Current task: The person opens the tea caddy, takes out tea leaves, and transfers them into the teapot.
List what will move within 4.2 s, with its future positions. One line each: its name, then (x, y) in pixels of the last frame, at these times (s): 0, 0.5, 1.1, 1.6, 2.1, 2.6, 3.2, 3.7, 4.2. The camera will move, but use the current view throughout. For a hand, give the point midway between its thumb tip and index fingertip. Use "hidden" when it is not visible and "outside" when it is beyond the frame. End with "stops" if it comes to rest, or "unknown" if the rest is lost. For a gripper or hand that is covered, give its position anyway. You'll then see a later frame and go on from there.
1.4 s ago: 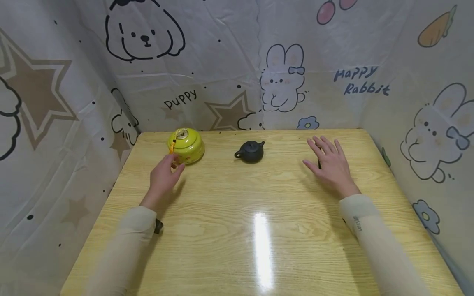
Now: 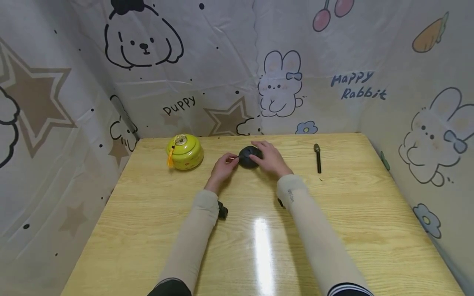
small black teapot lid: (250, 152) (250, 153) (250, 152) (249, 152) (250, 152) (256, 155) (267, 167) (272, 181) (276, 189)
right hand: (250, 148) (249, 150) (249, 150) (249, 150) (251, 149) (256, 154) (265, 166) (270, 180) (274, 187)

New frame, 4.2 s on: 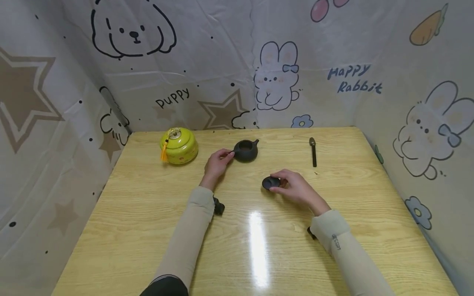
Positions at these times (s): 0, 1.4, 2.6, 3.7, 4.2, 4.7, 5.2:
yellow tea caddy jar: (180, 151) (180, 151) (180, 151) (180, 151) (179, 150) (189, 153) (198, 162)
yellow caddy lid with orange tassel: (176, 136) (176, 136) (176, 136) (176, 136) (175, 137) (187, 141) (195, 149)
left hand: (233, 153) (233, 152) (225, 151) (164, 143) (173, 144) (183, 147) (191, 153)
right hand: (269, 182) (268, 187) (267, 186) (229, 154) (207, 142) (205, 140) (196, 139)

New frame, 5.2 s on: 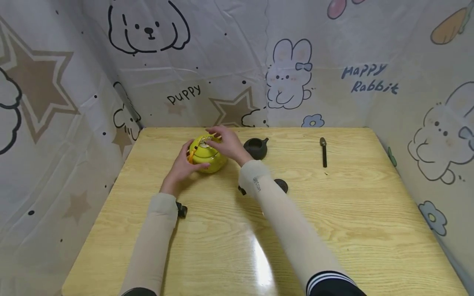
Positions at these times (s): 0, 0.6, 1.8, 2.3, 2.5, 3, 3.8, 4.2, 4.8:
yellow caddy lid with orange tassel: (205, 146) (207, 147) (207, 148) (206, 147) (207, 147) (210, 143) (221, 152) (224, 160) (228, 172)
right hand: (207, 136) (203, 140) (204, 140) (204, 140) (205, 137) (210, 137) (221, 147) (223, 154) (228, 167)

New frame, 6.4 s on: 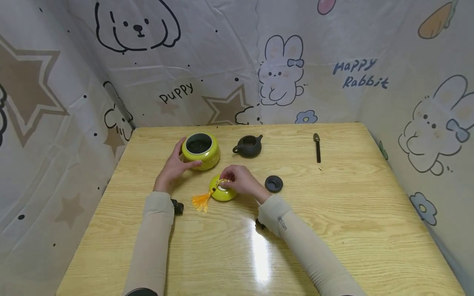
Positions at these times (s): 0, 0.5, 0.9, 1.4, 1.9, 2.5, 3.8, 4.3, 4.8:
right hand: (221, 182) (221, 182) (220, 182) (236, 163) (280, 145) (315, 148) (315, 156) (316, 156) (319, 155)

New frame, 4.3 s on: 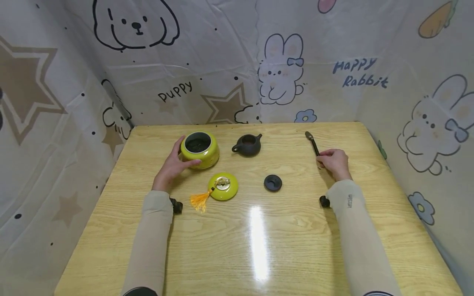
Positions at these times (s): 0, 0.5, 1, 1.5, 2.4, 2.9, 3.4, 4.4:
dark-handled tea spoon: (314, 146) (315, 144) (314, 134) (302, 131) (285, 140) (278, 143) (270, 141) (220, 136)
right hand: (315, 156) (319, 154) (316, 147) (305, 146) (295, 150) (292, 149) (285, 145) (238, 138)

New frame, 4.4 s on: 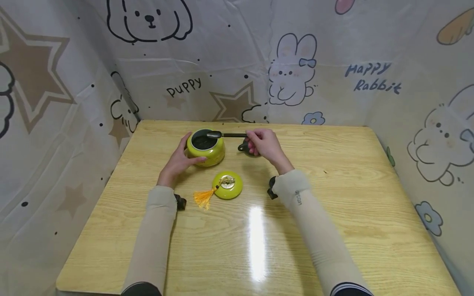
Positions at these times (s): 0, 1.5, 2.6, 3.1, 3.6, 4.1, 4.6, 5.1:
dark-handled tea spoon: (228, 135) (215, 138) (215, 139) (216, 141) (211, 142) (213, 141) (217, 139) (220, 139)
right hand: (246, 137) (216, 140) (220, 131) (217, 136) (213, 140) (215, 140) (220, 138) (226, 135)

